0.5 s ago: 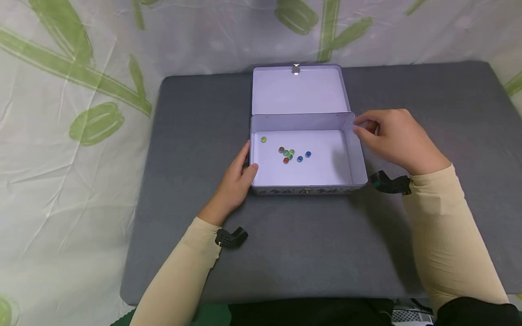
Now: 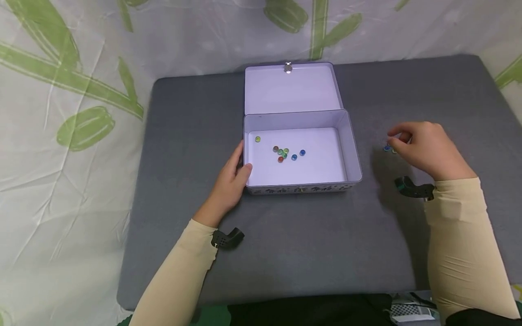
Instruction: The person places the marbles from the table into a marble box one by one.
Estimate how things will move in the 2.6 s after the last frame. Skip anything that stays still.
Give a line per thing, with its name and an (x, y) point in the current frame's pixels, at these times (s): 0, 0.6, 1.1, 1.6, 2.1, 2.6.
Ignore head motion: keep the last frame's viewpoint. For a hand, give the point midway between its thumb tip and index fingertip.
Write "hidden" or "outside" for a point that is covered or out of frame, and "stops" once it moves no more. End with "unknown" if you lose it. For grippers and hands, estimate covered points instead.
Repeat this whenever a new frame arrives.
yellow-green glass marble: (394, 150) (395, 150) (394, 152) (389, 148) (376, 133) (346, 124)
right hand: (382, 139) (388, 151) (389, 154) (382, 149) (369, 136) (341, 129)

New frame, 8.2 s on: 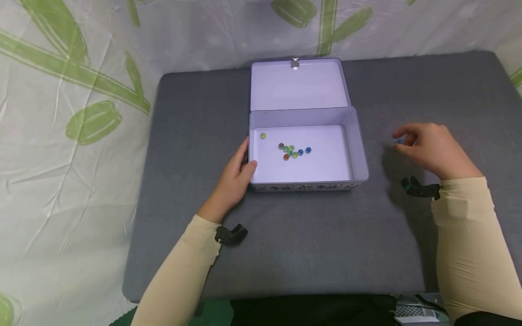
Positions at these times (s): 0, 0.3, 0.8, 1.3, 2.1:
blue glass marble: (397, 142) (397, 142) (394, 149) (391, 138) (346, 111)
right hand: (387, 142) (388, 147) (387, 151) (383, 140) (340, 115)

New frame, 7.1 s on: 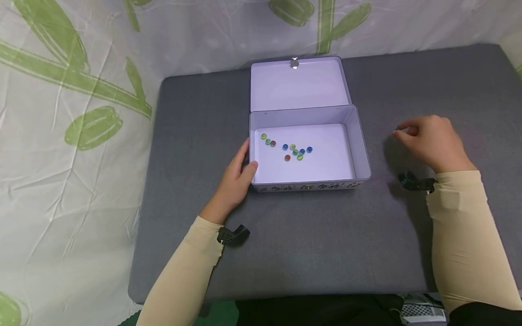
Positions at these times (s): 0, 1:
blue glass marble: (395, 132) (318, 122)
right hand: (388, 133) (312, 127)

